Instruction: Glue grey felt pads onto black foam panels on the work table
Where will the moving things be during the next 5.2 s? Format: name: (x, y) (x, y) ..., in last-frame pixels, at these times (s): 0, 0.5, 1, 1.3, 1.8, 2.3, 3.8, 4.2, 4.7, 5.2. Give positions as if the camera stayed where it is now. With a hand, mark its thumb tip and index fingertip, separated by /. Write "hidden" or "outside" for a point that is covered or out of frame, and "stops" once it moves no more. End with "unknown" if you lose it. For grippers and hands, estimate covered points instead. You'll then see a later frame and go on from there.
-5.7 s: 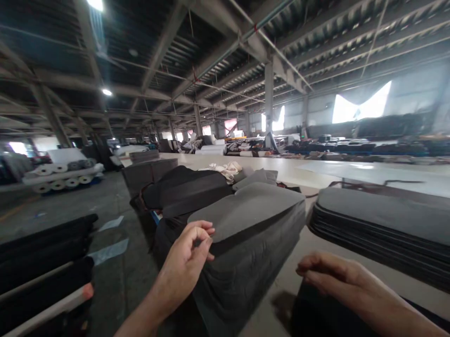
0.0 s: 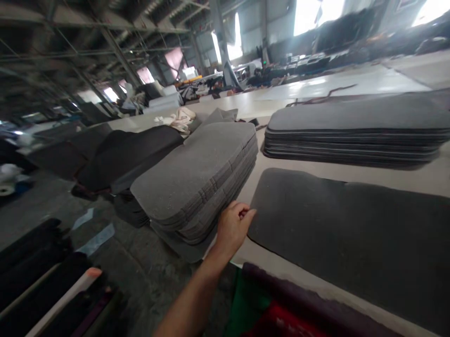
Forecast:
grey felt pad: (355, 239) (360, 242) (344, 230) stops
left hand: (253, 211)/(252, 216) (253, 213)/(251, 218) (292, 221)/(294, 216) (315, 242)/(320, 215) (315, 241)/(318, 215) (310, 238)/(316, 214) (309, 237)/(315, 214) (327, 202)/(336, 200) (340, 203)/(347, 189) (346, 206)/(349, 203)

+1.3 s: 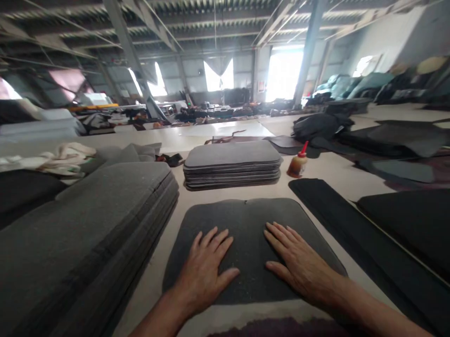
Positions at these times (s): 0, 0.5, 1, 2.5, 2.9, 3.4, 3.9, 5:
left hand: (235, 269)/(235, 239) (234, 268)/(234, 240) (232, 266)/(232, 239) (230, 266)/(232, 239) (236, 225)/(243, 221) (247, 221)/(249, 208) (249, 224)/(251, 220) (250, 221)/(248, 206)
right hand: (266, 263)/(262, 234) (279, 235)/(291, 213) (261, 217)/(277, 201) (300, 261)/(311, 233) (270, 243)/(268, 217) (252, 211)/(245, 208) (250, 201)/(247, 201) (250, 195)/(250, 197)

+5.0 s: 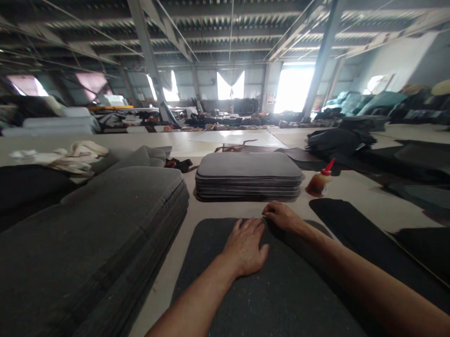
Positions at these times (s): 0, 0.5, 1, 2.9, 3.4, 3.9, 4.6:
grey felt pad: (271, 281) (271, 281) (271, 281) (271, 281) (274, 217) (278, 161) (246, 162)
left hand: (270, 245)/(267, 225) (267, 245)/(264, 221) (238, 224)/(228, 209) unknown
right hand: (268, 212)/(267, 214) (262, 237)/(258, 219) (292, 235)/(298, 216) unknown

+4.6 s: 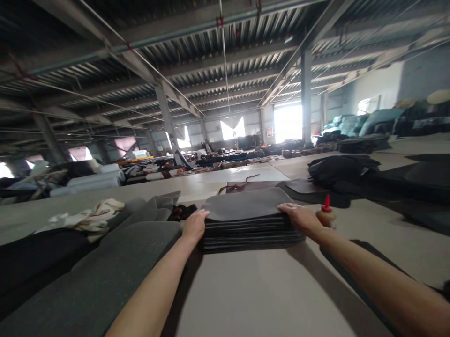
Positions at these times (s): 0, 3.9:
left hand: (211, 216)/(210, 212) outside/(184, 309)
right hand: (294, 210)/(278, 206) outside

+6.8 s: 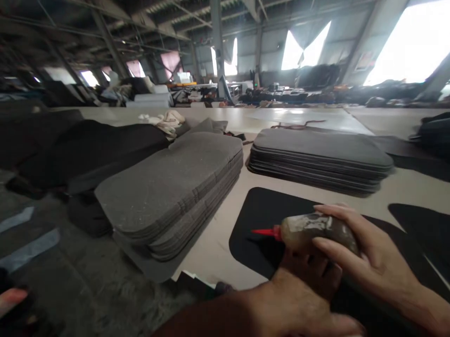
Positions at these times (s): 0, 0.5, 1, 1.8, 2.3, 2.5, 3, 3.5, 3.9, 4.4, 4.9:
glue bottle with red nozzle: (309, 233) (284, 245) (281, 243) (280, 183) (387, 203) (447, 223) outside outside outside (337, 275) (286, 230)
left hand: (373, 331)/(347, 253) (368, 327)/(350, 275) (371, 332)/(345, 273) (372, 331)/(343, 265) outside/(343, 266) (364, 324)/(332, 259) (309, 259)/(290, 213) (311, 258)/(290, 215) (310, 244)/(289, 214) (293, 210)/(283, 208) (288, 210)/(280, 208)
right hand: (317, 234)/(316, 213) (291, 242)/(288, 227) (287, 238)/(282, 225) (279, 175)/(283, 171) (383, 191)/(386, 191) (448, 210)/outside outside outside outside (333, 265)/(327, 248) (288, 226)/(288, 216)

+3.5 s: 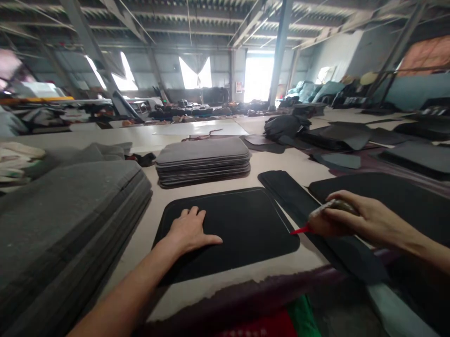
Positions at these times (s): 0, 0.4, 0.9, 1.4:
glue bottle with red nozzle: (327, 221) (323, 241) (216, 242) (187, 230)
left hand: (222, 240)/(205, 215) (218, 230)/(204, 214) (202, 210)/(198, 211) (199, 212)/(194, 213)
right hand: (326, 209)/(324, 205) (325, 233)/(322, 223) (217, 238)/(215, 227) (189, 227)/(190, 218)

